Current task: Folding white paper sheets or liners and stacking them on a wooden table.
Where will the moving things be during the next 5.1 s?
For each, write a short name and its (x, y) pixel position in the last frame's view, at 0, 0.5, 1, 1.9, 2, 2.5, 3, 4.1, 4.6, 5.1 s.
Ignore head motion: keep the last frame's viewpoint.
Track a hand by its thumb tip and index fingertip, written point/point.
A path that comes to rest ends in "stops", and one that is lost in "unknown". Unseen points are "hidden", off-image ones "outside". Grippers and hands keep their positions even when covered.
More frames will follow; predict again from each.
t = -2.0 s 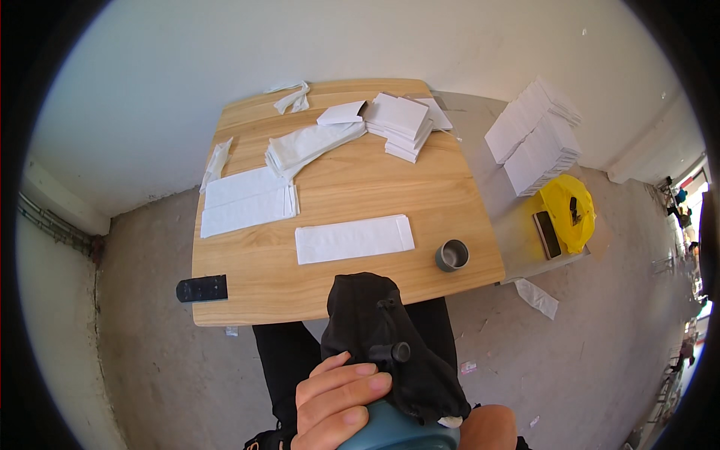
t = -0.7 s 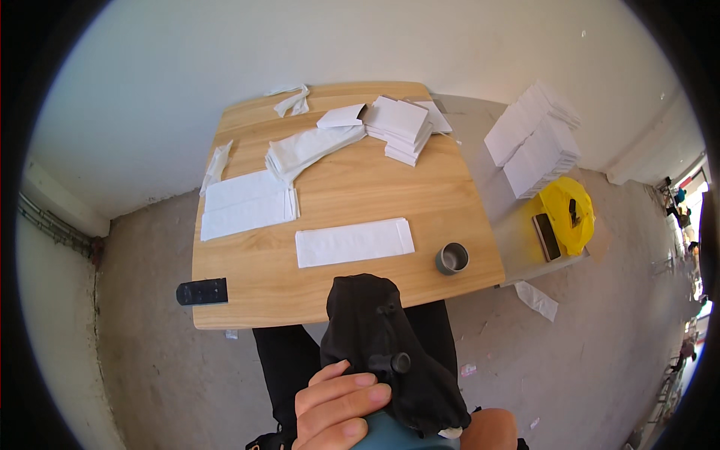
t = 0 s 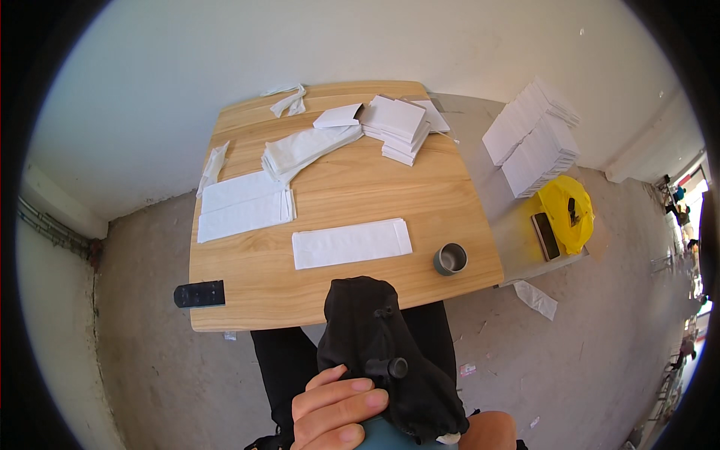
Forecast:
teal thermos in black sleeve: (382, 369) (382, 369) (388, 381) (377, 344) (378, 343) (383, 337) (388, 323) (430, 336) (428, 339) (429, 345)
steel thermos cup cap: (450, 259) (450, 259) (450, 259) (450, 259) (450, 259) (450, 259) (454, 259) (487, 331) (496, 345) (496, 342)
left hand: (388, 440)/(360, 424) (391, 432)/(365, 410) (403, 418)/(355, 377) (409, 375)/(380, 319) (409, 377)/(381, 319) (412, 373)/(362, 306) (412, 353)/(368, 296) (450, 362)/(442, 308) (450, 365)/(440, 312) (447, 369)/(445, 319)
right hand: outside outside outside (375, 380)/(359, 384) (376, 378)/(360, 382) (428, 316)/(492, 257) (434, 270)/(464, 248) (465, 348)/(481, 305) (470, 368)/(465, 312) (474, 369)/(469, 317)

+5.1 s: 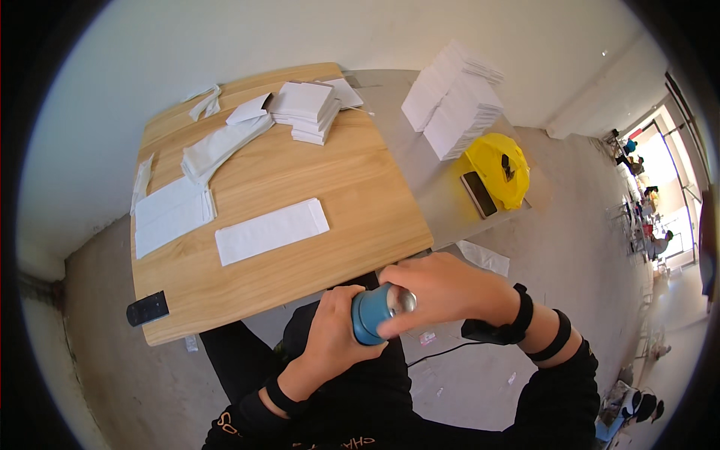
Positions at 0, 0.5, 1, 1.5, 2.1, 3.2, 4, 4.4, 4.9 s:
teal thermos in black sleeve: (354, 319) (346, 318) (346, 322) (370, 340) (400, 302) (496, 177) (490, 182) (497, 172) (497, 172)
steel thermos cup cap: (386, 306) (379, 310) (377, 318) (389, 343) (446, 361) (504, 196) (498, 194) (501, 194) (504, 196)
left hand: (381, 341)/(364, 290) (371, 343)/(351, 291) (369, 345)/(351, 293) (383, 367)/(388, 321) (414, 361)/(455, 327) (296, 291)/(292, 271) (306, 299)/(305, 284) (333, 288)/(333, 278) (358, 324)/(369, 326)
right hand: (398, 338)/(386, 284) (388, 329)/(388, 290) (385, 340)/(372, 291) (408, 370)/(399, 334) (441, 370)/(422, 342) (498, 185)/(503, 189) (489, 196)/(509, 192) (491, 190)/(501, 183) (277, 134)/(266, 130)

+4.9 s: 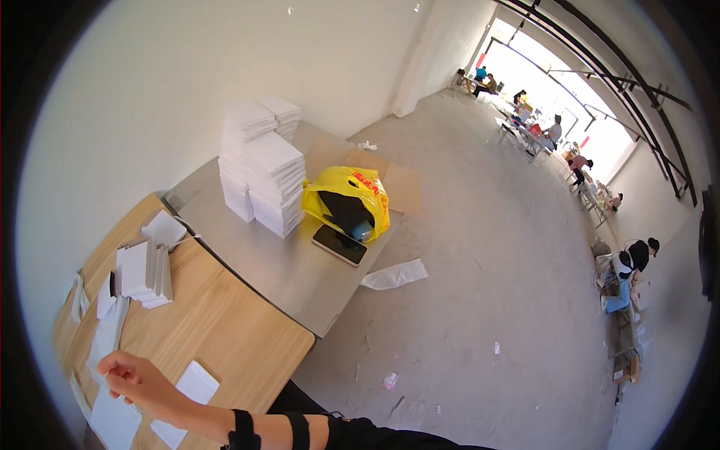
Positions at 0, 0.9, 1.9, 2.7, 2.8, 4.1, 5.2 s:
left hand: outside/(303, 444) outside outside outside outside outside outside

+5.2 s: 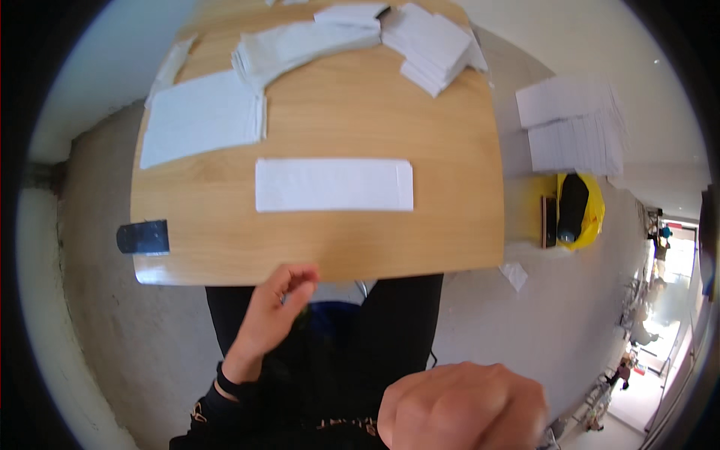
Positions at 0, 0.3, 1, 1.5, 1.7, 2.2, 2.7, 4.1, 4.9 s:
stack of white paper liners: (334, 184) (334, 184) (330, 187) (324, 193) (317, 209) (305, 222) (315, 233) (374, 143) (370, 140)
left hand: (309, 287)/(314, 272) (289, 262)/(289, 245) (271, 196)/(257, 186) (243, 210)/(241, 200) (256, 197)/(252, 186) (201, 196)/(213, 170) (205, 210)/(204, 187) (301, 153)/(297, 148) (387, 230)/(385, 219)
right hand: outside outside (383, 192)/(399, 189) (372, 189)/(395, 168) (361, 196)/(384, 181) (348, 225)/(341, 202) (335, 238)/(328, 226) (442, 165)/(445, 164) (400, 210)/(403, 206)

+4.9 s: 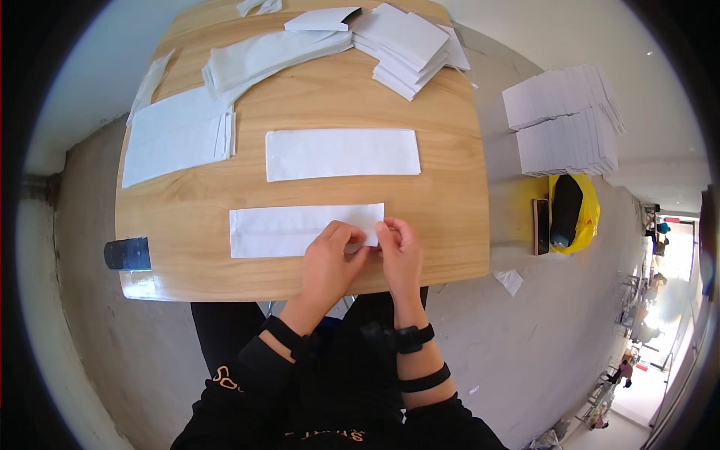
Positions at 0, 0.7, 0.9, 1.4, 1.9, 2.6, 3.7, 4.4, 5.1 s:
white paper liner: (306, 229) (304, 233) (304, 231) (300, 232) (297, 234) (302, 241) (192, 252) (183, 250) (314, 241)
white paper liner: hidden hidden hidden (364, 251) (352, 249) (337, 242) (318, 238) (323, 238) (238, 249)
left hand: (363, 250)/(360, 238) (355, 245)/(354, 240) (353, 248)/(350, 243) (340, 246)/(338, 242) (328, 246)/(328, 243) (285, 248)/(289, 246) (139, 275)/(145, 263) (125, 266)/(128, 257) (361, 307)/(355, 261)
right hand: (377, 226)/(382, 222) (364, 249)/(370, 239) (364, 250)/(368, 245) (366, 247)/(374, 237) (372, 244)/(374, 238) (386, 246)/(381, 231) (344, 246)/(349, 224) (276, 261)/(266, 238) (371, 243)/(371, 234)

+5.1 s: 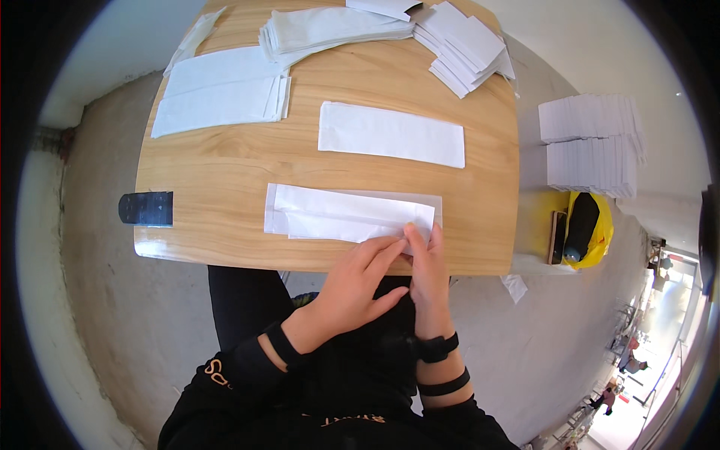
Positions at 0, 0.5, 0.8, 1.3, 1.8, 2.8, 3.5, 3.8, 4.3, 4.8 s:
white paper liner: (354, 216) (418, 217) (417, 223) (426, 224) (425, 223) (423, 222) (423, 222) (422, 222) (428, 221) (428, 221)
white paper liner: (276, 214) (337, 212) (341, 213) (353, 208) stops
left hand: (394, 287)/(399, 239) (323, 275)/(306, 212) (315, 275)/(300, 212) (313, 276)/(297, 211) (360, 295)/(360, 225) unknown
right hand: (410, 225)/(408, 217) (472, 219)/(472, 213) (468, 228)/(473, 221) (477, 230)/(486, 221) (479, 232)/(489, 222) (466, 230)/(478, 214) (452, 226)/(461, 210) (452, 224)/(462, 208) (440, 223)/(450, 205) (376, 231)/(382, 205)

